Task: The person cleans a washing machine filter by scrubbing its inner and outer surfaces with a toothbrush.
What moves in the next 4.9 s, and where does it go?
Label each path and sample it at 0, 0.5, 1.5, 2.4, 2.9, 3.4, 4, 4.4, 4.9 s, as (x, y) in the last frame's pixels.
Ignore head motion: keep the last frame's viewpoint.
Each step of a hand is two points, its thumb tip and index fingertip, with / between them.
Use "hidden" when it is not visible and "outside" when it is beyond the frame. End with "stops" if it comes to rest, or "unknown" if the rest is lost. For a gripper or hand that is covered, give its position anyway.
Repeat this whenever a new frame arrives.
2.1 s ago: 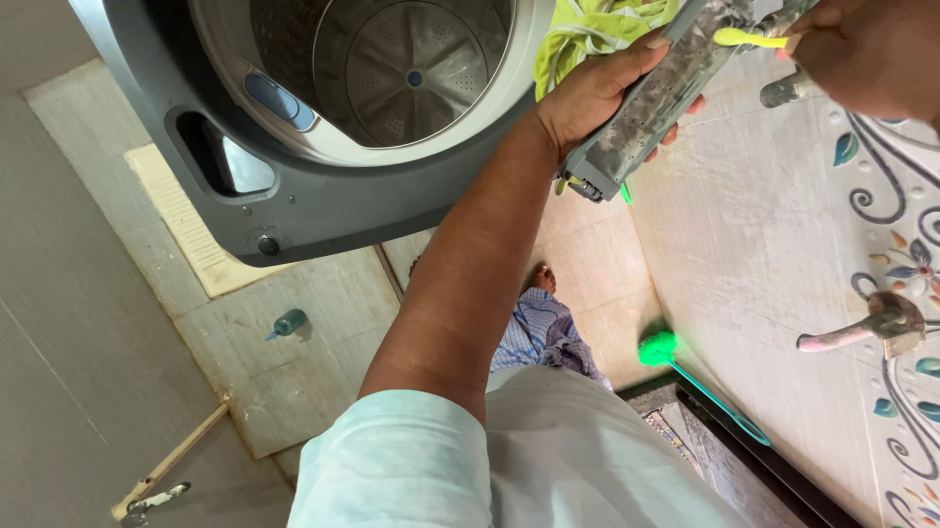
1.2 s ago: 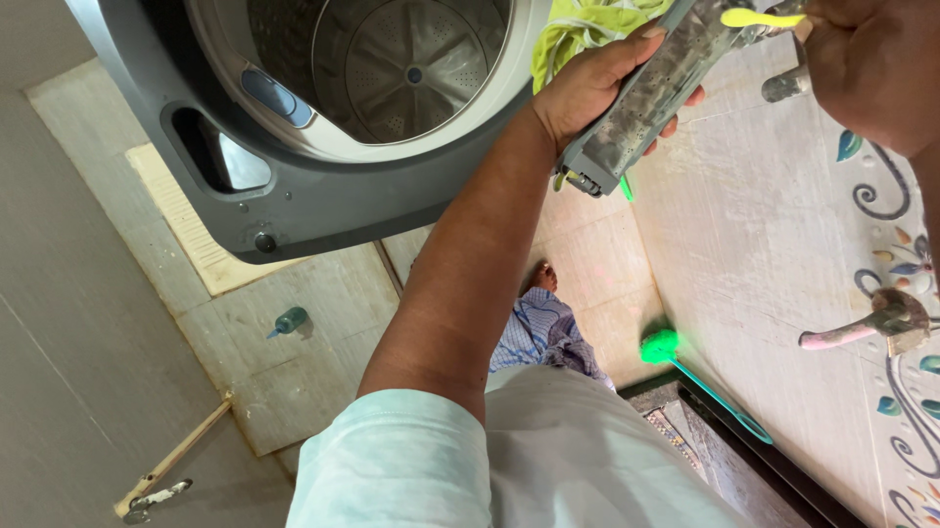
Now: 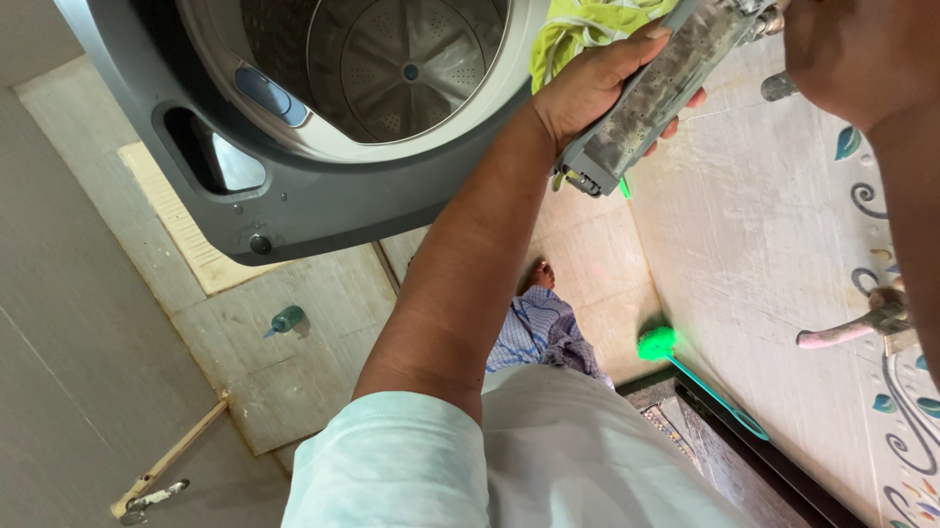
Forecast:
gray washing machine lint filter: (661, 85) (662, 84) (662, 87) (659, 66) (646, 69) (640, 51) (634, 65) stops
yellow toothbrush: hidden (764, 12) (753, 28) (739, 108) (681, 112) (661, 94) (637, 101) (652, 143) (647, 119)
left hand: (658, 36)/(703, 37) (657, 32)/(702, 44) (654, 32)/(706, 52) (629, 29)/(690, 54) (597, 36)/(672, 24) outside (558, 6)/(667, 9) (547, 7)/(662, 12) (552, 10)/(660, 18)
right hand: (810, 8)/(819, 28) (787, 19)/(796, 44) (785, 36)/(773, 61) (738, 140)/(752, 100) (691, 147)/(694, 92) (691, 156)/(675, 112) (658, 148)/(644, 102) (684, 180)/(662, 152) (667, 172)/(655, 136)

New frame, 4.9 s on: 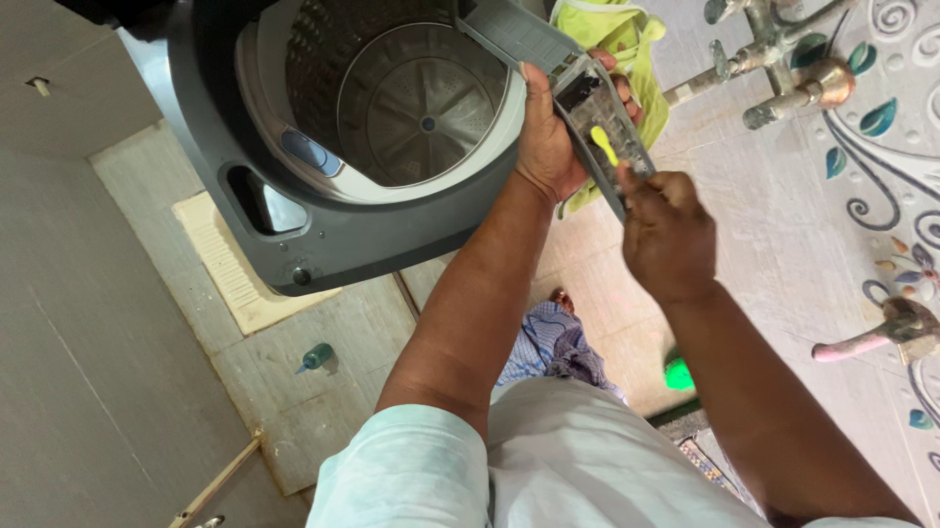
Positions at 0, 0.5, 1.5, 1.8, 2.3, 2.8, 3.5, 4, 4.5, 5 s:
yellow toothbrush: (609, 154) (622, 137) (632, 141) (624, 127) (627, 146) (629, 136) (636, 178) (638, 197) (618, 222) (639, 204)
left hand: (515, 69)/(611, 68) (521, 64)/(610, 66) (530, 57)/(617, 64) (543, 56)/(628, 72) (537, 53)/(623, 67) (553, 52)/(622, 68) (546, 52)/(619, 66) (526, 63)/(621, 71) (515, 73)/(612, 69) (521, 79)/(602, 69)
right hand: (633, 200)/(617, 169) (649, 186)/(633, 152) (663, 182)/(640, 154) (654, 166)/(635, 144) (658, 183)/(636, 154) (666, 170)/(638, 152) (672, 200)/(653, 181) (660, 216)/(655, 201) (631, 248)/(628, 230) (654, 231)/(650, 221)

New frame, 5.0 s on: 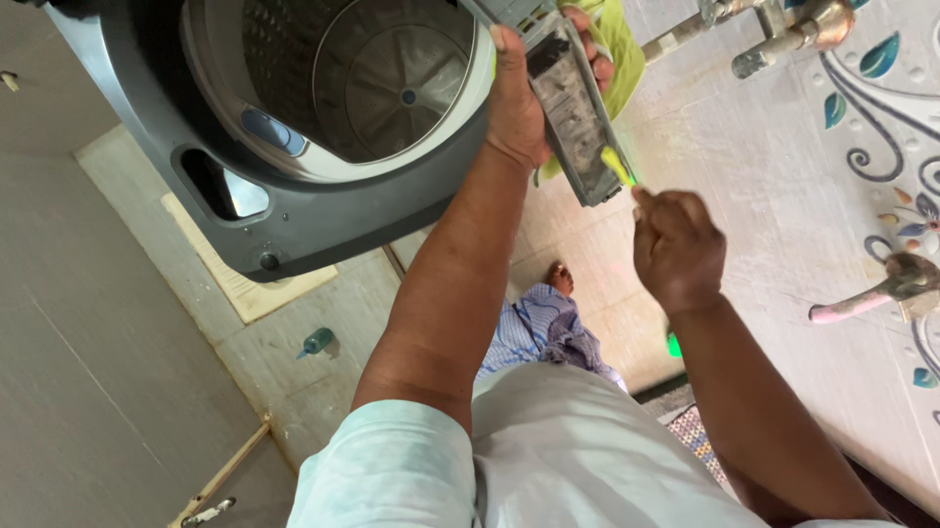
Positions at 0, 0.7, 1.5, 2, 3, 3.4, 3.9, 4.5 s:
gray washing machine lint filter: (558, 76) (562, 75) (572, 75) (574, 75) (577, 70) (573, 80) (578, 86) (588, 91)
yellow toothbrush: (624, 176) (597, 186) (634, 166) (631, 165) (595, 166) (591, 166) (610, 155) (616, 153)
left hand: (487, 46)/(577, 31) (493, 42)/(578, 26) (510, 31)/(589, 30) (516, 31)/(592, 32) (533, 58)/(590, 30) (514, 57)/(593, 30) (516, 47)/(615, 29) (534, 63)/(630, 36)
right hand: (641, 205)/(636, 195) (614, 214)/(606, 201) (656, 190)/(645, 178) (655, 197)/(637, 178) (603, 203)/(600, 170) (611, 199)/(599, 172) (641, 159)/(633, 162) (623, 158)/(643, 159)

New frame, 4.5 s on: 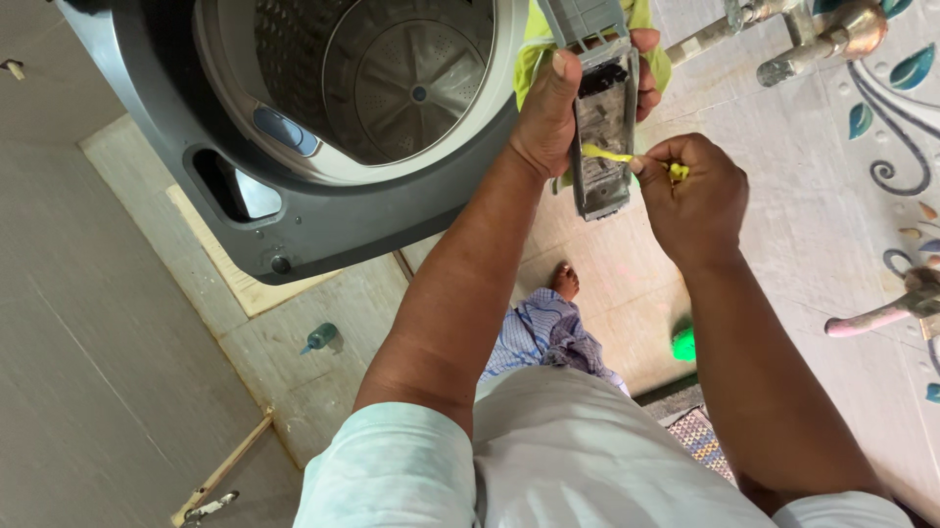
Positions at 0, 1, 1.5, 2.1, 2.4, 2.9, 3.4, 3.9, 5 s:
yellow toothbrush: (629, 158) (633, 166) (631, 88) (668, 60) (641, 68) (645, 74) (641, 82) (691, 88) (656, 83)
left hand: (551, 68)/(647, 41) (534, 46)/(636, 31) (532, 16)/(643, 22) (559, 12)/(657, 13) (560, 13)/(653, 13) (558, 13)/(649, 17) (560, 17)/(649, 13) (554, 32)/(670, 43) (577, 21)/(670, 39)
right hand: (636, 164)/(656, 165) (642, 165)/(657, 167) (659, 98)/(675, 101) (687, 71)/(702, 69) (659, 71)/(680, 75) (670, 77)/(683, 77) (660, 82)/(680, 83) (712, 90)/(726, 93) (674, 83)/(700, 88)

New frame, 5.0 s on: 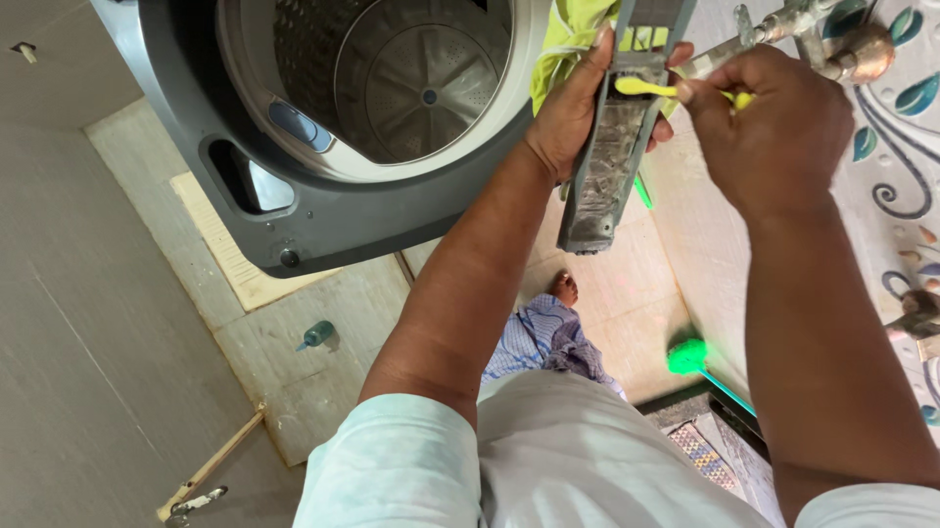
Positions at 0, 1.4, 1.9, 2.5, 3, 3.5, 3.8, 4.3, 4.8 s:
gray washing machine lint filter: (624, 114) (622, 113) (623, 118) (610, 110) (612, 100) stops
yellow toothbrush: (674, 91) (697, 101) (666, 138) (652, 129) (594, 147) (619, 150) (600, 158) (604, 180) (608, 202)
left hand: (600, 28)/(688, 50) (600, 43)/(679, 55) (601, 51)/(676, 60) (556, 35)/(664, 46) (560, 37)/(649, 27) (568, 42)/(656, 31) (561, 37)/(648, 28) (570, 36)/(651, 21) (575, 39)/(648, 24)
right hand: (692, 91)/(717, 97) (708, 97)/(741, 104) (685, 136)/(711, 146) (648, 180)/(662, 138) (597, 193)/(600, 148) (625, 193)/(620, 148) (617, 193)/(610, 152) (618, 220)/(611, 181) (618, 229)/(613, 196)

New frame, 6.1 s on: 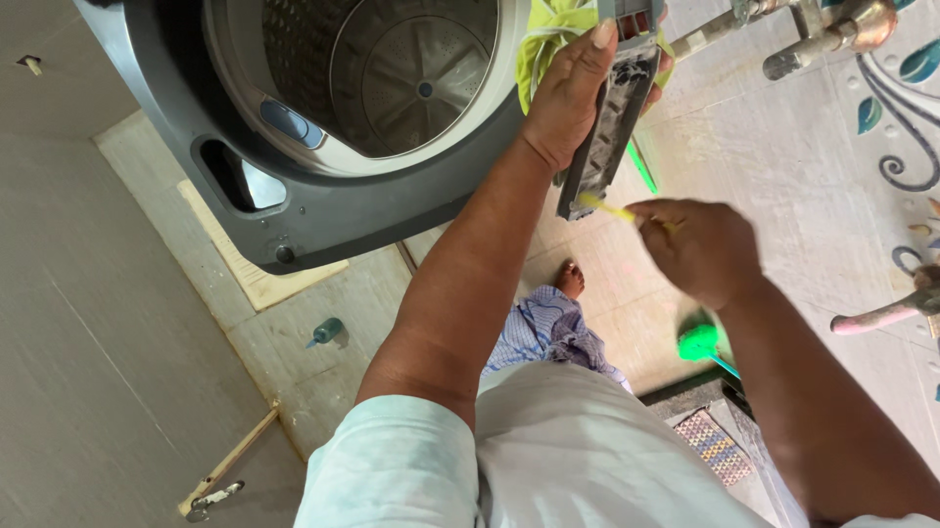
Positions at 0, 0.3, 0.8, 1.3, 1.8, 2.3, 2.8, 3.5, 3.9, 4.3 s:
yellow toothbrush: (624, 214) (622, 217) (618, 233) (622, 228) (635, 231) (628, 169) (632, 187) (657, 227) (630, 157) (642, 134)
left hand: (601, 30)/(654, 23) (606, 30)/(656, 22) (599, 27)/(649, 27) (588, 30)/(631, 5) (603, 28)/(636, 42) (594, 29)/(623, 44) (592, 40)/(620, 45) (612, 44)/(647, 53) stops
right hand: (641, 220)/(635, 213) (652, 224)/(643, 215) (643, 242)/(638, 232) (639, 240)/(634, 234) (656, 240)/(657, 239) (646, 190)/(653, 191) (654, 202)/(661, 202) (667, 242)/(664, 240) (649, 180)/(649, 163) (658, 157)/(660, 145)

